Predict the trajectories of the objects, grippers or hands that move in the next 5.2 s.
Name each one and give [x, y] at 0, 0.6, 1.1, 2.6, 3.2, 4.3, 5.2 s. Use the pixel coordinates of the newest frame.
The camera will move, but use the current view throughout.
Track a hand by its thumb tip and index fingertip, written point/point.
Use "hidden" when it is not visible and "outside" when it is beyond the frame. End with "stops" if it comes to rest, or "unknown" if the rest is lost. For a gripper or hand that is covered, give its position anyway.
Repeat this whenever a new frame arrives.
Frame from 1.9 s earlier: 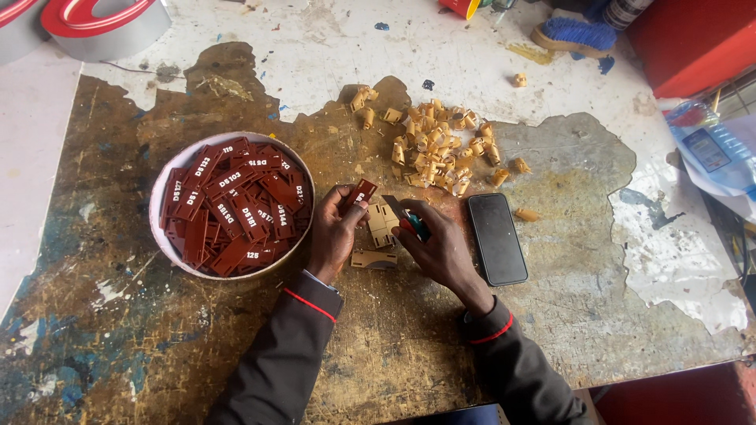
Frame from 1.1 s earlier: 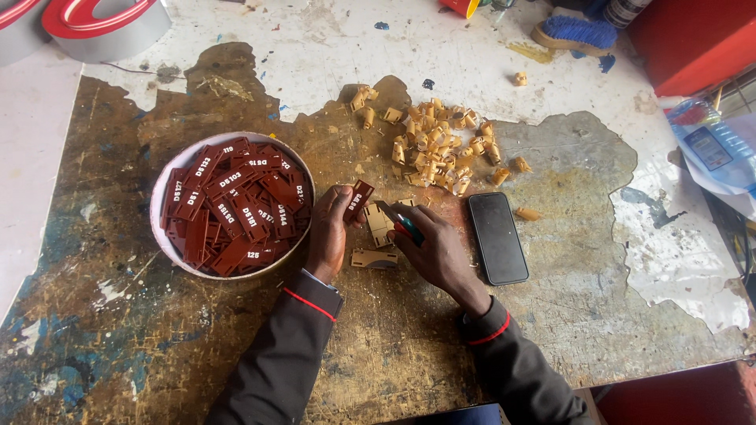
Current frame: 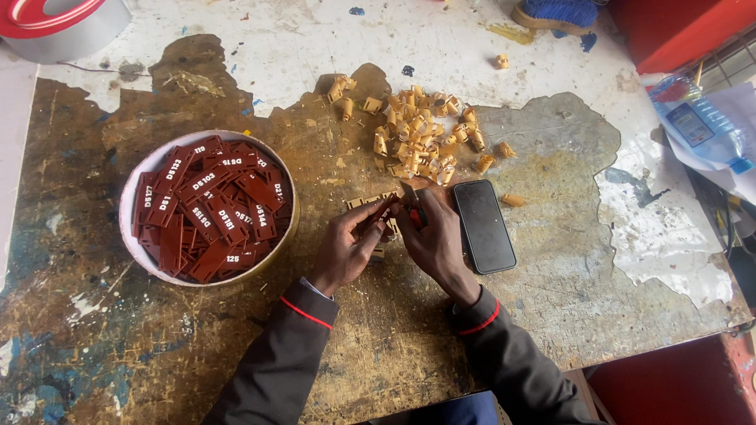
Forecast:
dark red tag marked DS 179: [376, 215] [364, 203] [362, 200] [359, 202] [366, 208] [364, 206] [348, 202]
teal utility knife: [415, 210] [408, 217] [390, 224] [409, 215] [401, 223] [408, 234] [397, 226]
left hand: [382, 221]/[390, 197] [363, 210]/[367, 182] [361, 207]/[363, 179] [362, 209]/[367, 184] [366, 206]/[369, 203] [377, 224]/[374, 197] [358, 208]/[359, 186]
right hand: [394, 208]/[407, 206] [392, 213]/[391, 206] [382, 222]/[382, 209] [392, 211]/[394, 200] [380, 221]/[384, 216] [384, 215]/[386, 220] [377, 228]/[392, 201]

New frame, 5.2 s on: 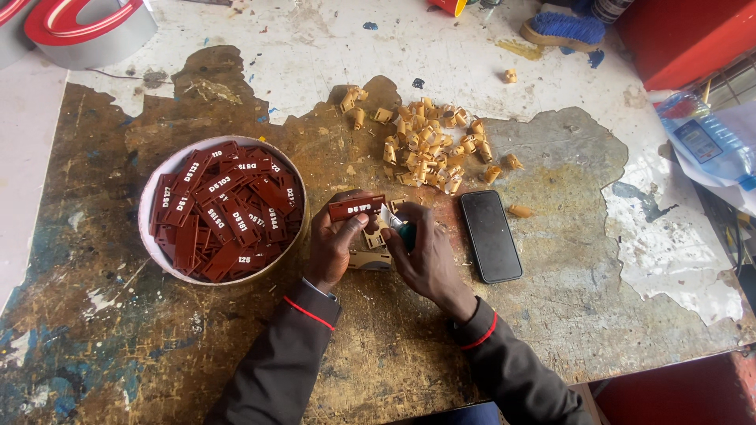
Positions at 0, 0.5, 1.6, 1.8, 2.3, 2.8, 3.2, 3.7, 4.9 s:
right hand: [384, 234]/[399, 209] [375, 240]/[378, 219] [378, 234]/[377, 221] [378, 233]/[376, 221] [381, 232]/[379, 219] [381, 231]/[382, 218] [381, 232]/[382, 215] [379, 232]/[380, 219] [382, 229]/[385, 213]

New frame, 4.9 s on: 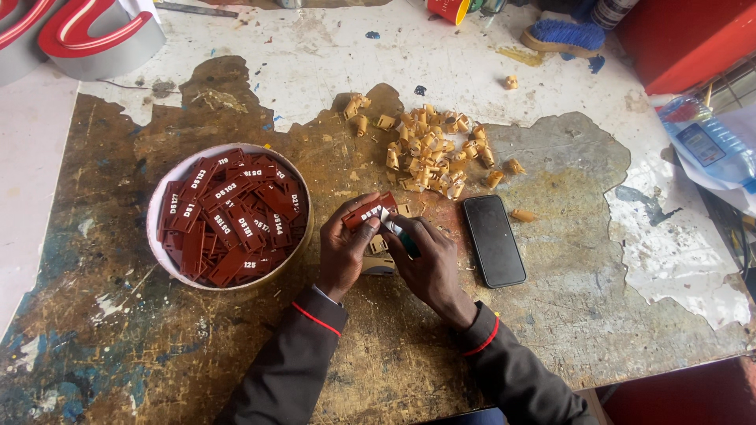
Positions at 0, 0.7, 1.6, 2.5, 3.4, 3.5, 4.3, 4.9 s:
dark red tag marked DS 179: [369, 211] [359, 205] [355, 206] [385, 210] [375, 216] stops
teal utility knife: [404, 238] [402, 238] [418, 232] [433, 252] [426, 245] stops
left hand: [376, 218]/[373, 192] [367, 211]/[367, 186] [360, 210]/[358, 189] [389, 229]/[383, 197] [383, 230]/[378, 205] stops
right hand: [385, 233]/[389, 217] [386, 233]/[390, 219] [402, 225]/[401, 211] [411, 215]/[412, 204] [397, 231]/[402, 218] [397, 231]/[402, 217] stops

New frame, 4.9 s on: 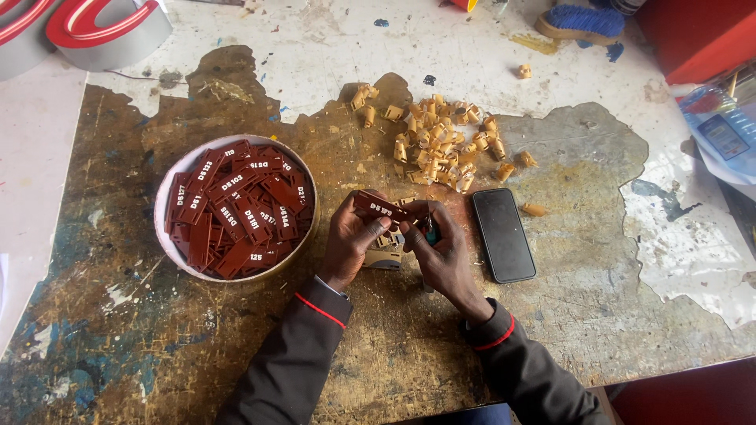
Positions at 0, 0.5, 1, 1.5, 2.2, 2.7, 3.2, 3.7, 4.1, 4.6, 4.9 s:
dark red tag marked DS 179: [380, 209] [370, 204] [378, 211] [372, 209] [373, 203] [374, 204] [371, 206] [371, 197] [373, 194] [360, 190] [366, 190]
teal utility knife: [430, 240] [422, 265] [421, 270] [415, 264] [413, 234] [413, 235] [407, 237] [411, 231] stops
left hand: [388, 219]/[382, 198] [378, 211]/[370, 196] [388, 219]/[382, 204] [385, 215]/[375, 204] [379, 210]/[357, 169] [380, 213]/[361, 173] [378, 212]/[361, 175] [374, 208]/[348, 163] [375, 210]/[363, 173] [364, 203]/[354, 171] [368, 204]/[360, 171]
right hand: [403, 223]/[405, 206] [414, 212]/[392, 236] [400, 222]/[390, 254] [385, 240]/[392, 256] [403, 226]/[407, 241] [400, 229]/[407, 239] [397, 236]/[404, 241] [401, 229]/[406, 244] [395, 232]/[401, 238] [395, 236]/[392, 233] [401, 228]/[392, 200]

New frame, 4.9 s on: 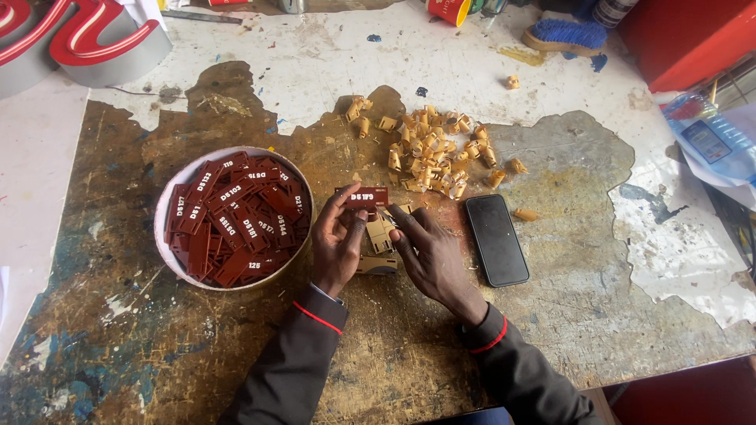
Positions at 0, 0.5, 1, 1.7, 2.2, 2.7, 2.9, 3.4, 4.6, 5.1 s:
dark red tag marked DS 179: [361, 197] [369, 202] [372, 201] [373, 206] [375, 206] [374, 205] [368, 206] [371, 205] stops
teal utility knife: [403, 234] [401, 234] [402, 233] [401, 233] [399, 234] [408, 233] [423, 222] [399, 238] [419, 227] [418, 225]
left hand: [364, 211]/[356, 179] [365, 216]/[368, 191] [368, 218]/[369, 196] [369, 217]/[373, 199] [368, 216]/[374, 200] [365, 217]/[372, 202] [362, 216]/[364, 193] [365, 215]/[359, 186] stops
right hand: [396, 233]/[387, 206] [384, 238]/[390, 220] [383, 236]/[393, 224] [381, 237]/[392, 223] [384, 244]/[397, 199] [393, 237]/[392, 201] [407, 227]/[412, 193] [383, 249]/[391, 210] [399, 229]/[418, 185] [401, 228]/[403, 197]

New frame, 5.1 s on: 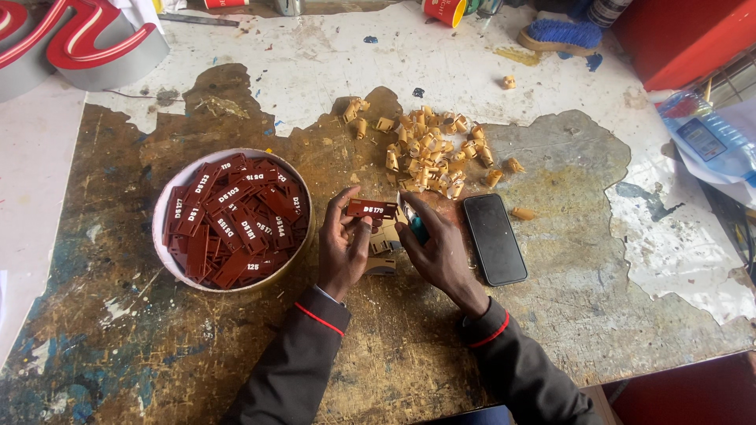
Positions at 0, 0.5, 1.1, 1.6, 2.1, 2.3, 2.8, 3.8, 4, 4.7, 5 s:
teal utility knife: [416, 224] [420, 225] [413, 233] [413, 235] [398, 229] [390, 239] stops
right hand: [399, 228]/[401, 197] [405, 226]/[408, 190] [397, 228]/[390, 218] [399, 230]/[387, 216] [386, 235]/[384, 217] [385, 238]/[380, 220] stops

